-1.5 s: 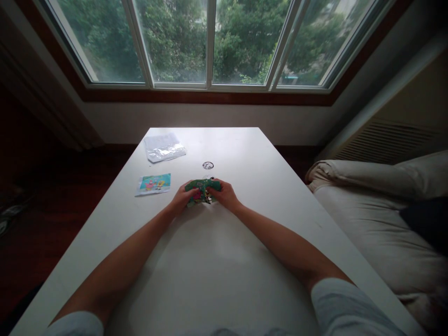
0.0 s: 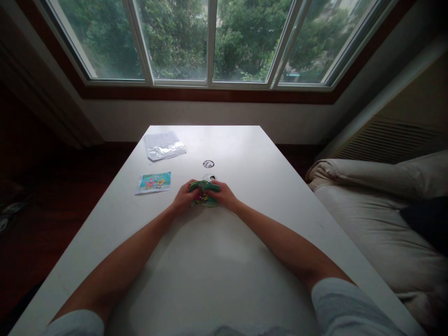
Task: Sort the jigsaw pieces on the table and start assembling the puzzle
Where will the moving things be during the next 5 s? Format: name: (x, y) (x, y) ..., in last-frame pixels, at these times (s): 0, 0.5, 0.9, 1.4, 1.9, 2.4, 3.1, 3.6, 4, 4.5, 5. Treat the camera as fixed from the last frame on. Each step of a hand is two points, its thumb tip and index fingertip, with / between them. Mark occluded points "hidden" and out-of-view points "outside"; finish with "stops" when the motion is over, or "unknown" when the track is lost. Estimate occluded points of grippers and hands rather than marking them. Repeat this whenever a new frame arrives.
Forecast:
left hand: (203, 190)/(201, 188) (202, 189)/(199, 188) (200, 186)/(201, 185) (199, 185)/(198, 183) (196, 185)/(196, 184) (198, 184)/(194, 181) (202, 187)/(198, 187) (200, 185)/(199, 188) (203, 188)/(202, 190) (199, 184)/(199, 185) (199, 186)/(201, 185)

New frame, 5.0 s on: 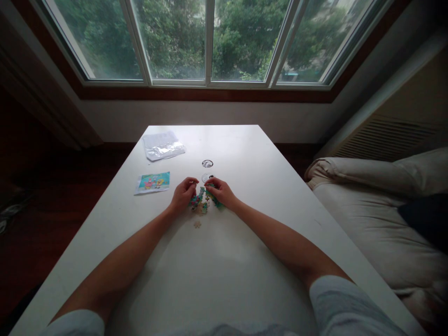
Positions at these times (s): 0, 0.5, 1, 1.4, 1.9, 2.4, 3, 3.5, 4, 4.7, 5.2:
left hand: (197, 185)/(199, 184) (200, 187)/(201, 187) (204, 198)/(206, 188) (201, 193)/(206, 189) (198, 186)/(196, 185) (201, 188)/(199, 186) stops
right hand: (207, 189)/(206, 187) (207, 188)/(205, 187) (211, 186)/(209, 181) (216, 189)/(214, 185) (205, 189)/(206, 191) (207, 194)/(205, 195) stops

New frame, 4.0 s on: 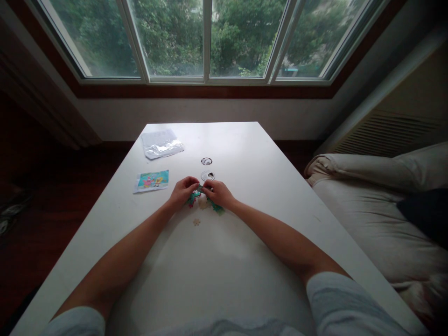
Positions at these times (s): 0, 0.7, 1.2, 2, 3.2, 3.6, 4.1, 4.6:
right hand: (202, 189)/(204, 191) (204, 190)/(204, 190) (205, 190)/(204, 190) (205, 185)/(206, 188) (203, 199)/(196, 193) (207, 186)/(204, 185) (208, 185)/(205, 182) (207, 185)/(205, 180)

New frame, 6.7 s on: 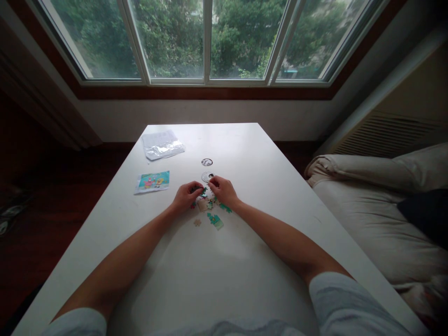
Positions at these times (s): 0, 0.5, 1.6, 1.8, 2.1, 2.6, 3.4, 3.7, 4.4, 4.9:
left hand: (203, 190)/(203, 189) (201, 188)/(199, 186) (200, 186)/(196, 179) (201, 186)/(197, 178) (202, 188)/(200, 181) (202, 188)/(201, 183) stops

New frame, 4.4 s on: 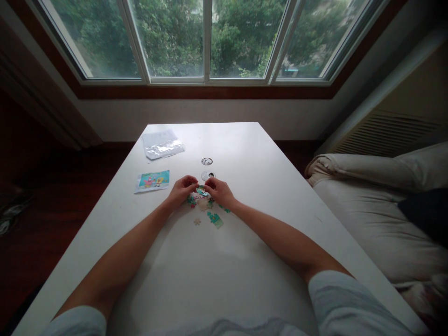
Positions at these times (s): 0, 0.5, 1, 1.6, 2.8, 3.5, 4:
left hand: (199, 185)/(197, 183) (200, 186)/(198, 184) (201, 185)/(199, 183) (195, 183)/(196, 183) (203, 192)/(204, 192) stops

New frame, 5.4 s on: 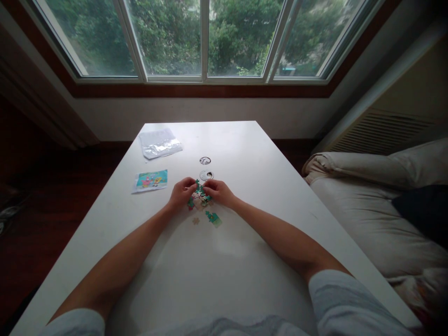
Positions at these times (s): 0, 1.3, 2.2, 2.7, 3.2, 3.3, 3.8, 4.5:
green strip of joined jigsaw pieces: (214, 218) (214, 218) (214, 218) (214, 218) (214, 218) (211, 217) (203, 198) hidden
left hand: (197, 186)/(197, 188) (199, 190)/(202, 190) (182, 180)/(187, 179) (174, 178)/(177, 176) (178, 180)/(182, 178) (180, 180)/(183, 179) (184, 182)/(188, 181) (196, 204)/(199, 192)
right hand: (203, 189)/(204, 190) (208, 184)/(209, 184) (177, 298)/(168, 295) (178, 298)/(175, 298) (204, 211)/(207, 204) (212, 227)/(214, 213) (204, 203)/(201, 199) (207, 191)/(205, 187)

